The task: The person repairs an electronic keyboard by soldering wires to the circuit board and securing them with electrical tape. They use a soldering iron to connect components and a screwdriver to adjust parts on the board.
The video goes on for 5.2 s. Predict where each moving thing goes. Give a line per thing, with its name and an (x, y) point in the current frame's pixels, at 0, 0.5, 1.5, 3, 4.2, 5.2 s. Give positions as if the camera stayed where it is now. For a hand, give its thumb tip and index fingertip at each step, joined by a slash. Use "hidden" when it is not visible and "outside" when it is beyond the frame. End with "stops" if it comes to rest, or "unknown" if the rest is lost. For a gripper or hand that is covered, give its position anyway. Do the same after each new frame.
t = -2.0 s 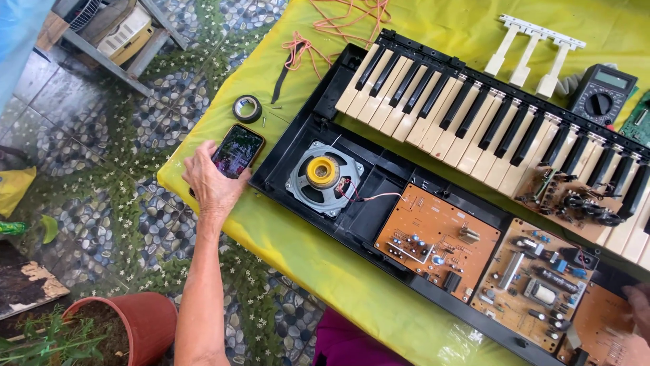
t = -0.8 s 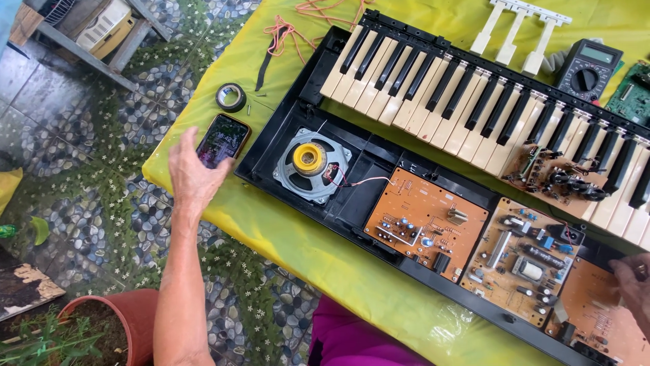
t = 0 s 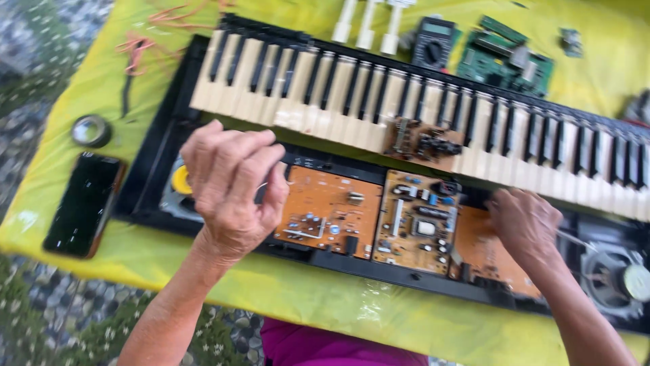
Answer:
clear-handled screwdriver with brass cap: (569, 238) (558, 235) outside (631, 351) hidden outside
left hand: (279, 164)/(282, 151) (450, 174)/(459, 171) (568, 247)/(559, 255) (507, 309)/(517, 298) (511, 309)/(518, 298) (524, 295)/(533, 296)
right hand: (489, 204)/(501, 209) (495, 200)/(501, 209) (614, 252)/(607, 250) (547, 304)/(547, 305) (545, 304)/(549, 300) outside

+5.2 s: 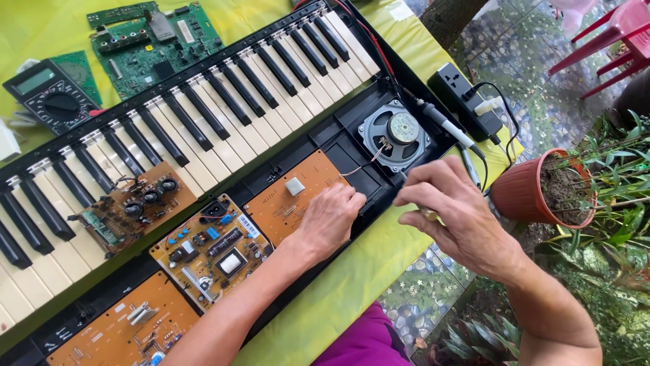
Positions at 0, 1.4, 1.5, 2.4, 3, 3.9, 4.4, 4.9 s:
clear-handled screwdriver with brass cap: (425, 210) (402, 210) (402, 204) (382, 201) (379, 205) (395, 198) (392, 206) (390, 207)
left hand: (353, 212)/(357, 207) (362, 201)/(360, 201) (362, 200)/(361, 201) (360, 202)/(357, 203) (359, 200)/(357, 204) (388, 207)/(383, 203) (393, 210)/(381, 211) (388, 207)/(379, 207)
right hand: (398, 216)/(394, 200) (390, 216)/(394, 207) (392, 207)/(410, 185) (370, 205)/(376, 193) (379, 211)/(383, 206) (384, 201)/(401, 187) (388, 215)/(382, 199) (386, 210)/(380, 197)

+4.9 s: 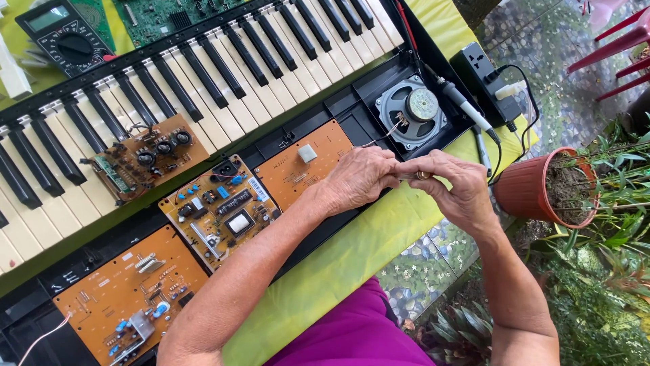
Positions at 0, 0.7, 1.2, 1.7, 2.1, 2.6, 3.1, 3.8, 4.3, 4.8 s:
clear-handled screwdriver with brass cap: (408, 176) (404, 184) (399, 185) (441, 165) (285, 213) (203, 242) (184, 255) (200, 252) (206, 244) (279, 210)
left hand: (402, 180)/(392, 180) (312, 271)/(310, 259) (283, 284)/(285, 279) (280, 282)/(285, 274) (288, 296)/(292, 280) (285, 297)/(283, 289) (251, 295)/(263, 279) (255, 327)/(269, 303) (286, 304)/(286, 291) (290, 299)/(282, 277)
right hand: (404, 179)/(399, 166) (404, 184)/(413, 178) (402, 175)/(409, 176) (489, 191)/(458, 169) (294, 226)/(305, 215) (241, 283)/(232, 283) (231, 311)/(211, 292) (234, 292)/(214, 284) (234, 273)/(227, 271) (287, 233)/(295, 224)

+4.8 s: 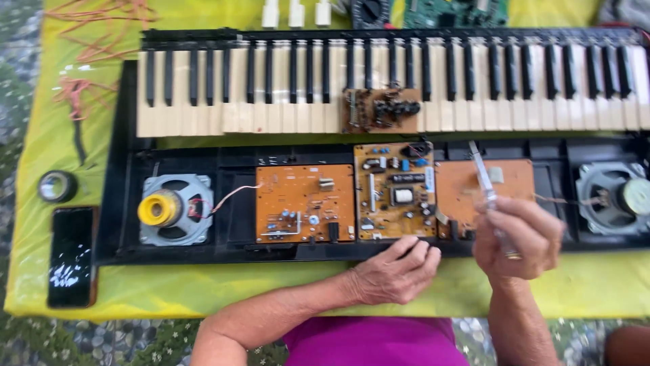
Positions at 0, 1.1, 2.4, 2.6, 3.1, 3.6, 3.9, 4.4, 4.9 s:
clear-handled screwdriver with brass cap: (490, 197) (518, 164) (504, 163) (498, 157) (475, 141) (479, 154) (463, 165) stops
left hand: (434, 274)/(435, 253) (440, 270)/(438, 256) (441, 266)/(440, 255) (440, 264)/(439, 256) (442, 265)/(443, 254) (441, 268)/(440, 255) (441, 270)/(440, 256) (412, 241)/(411, 232) (325, 199)/(326, 178)
right hand: (485, 219)/(496, 216) (526, 154)/(513, 158) (482, 154)/(477, 157) (475, 149)/(479, 150) (455, 136)/(466, 137) (459, 144)/(467, 144) (446, 153)/(454, 151) stops

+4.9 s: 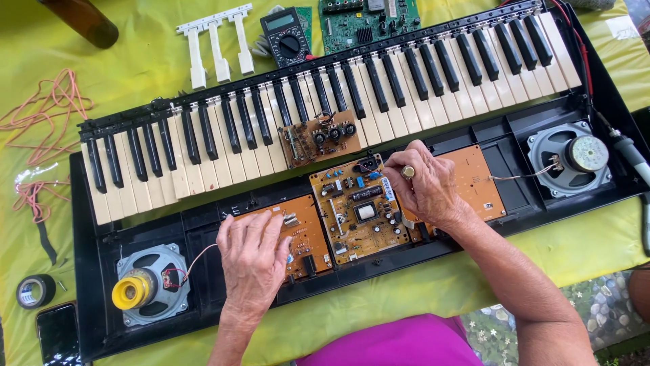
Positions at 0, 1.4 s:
left hand: (287, 236)/(280, 217) (215, 281)/(212, 266)

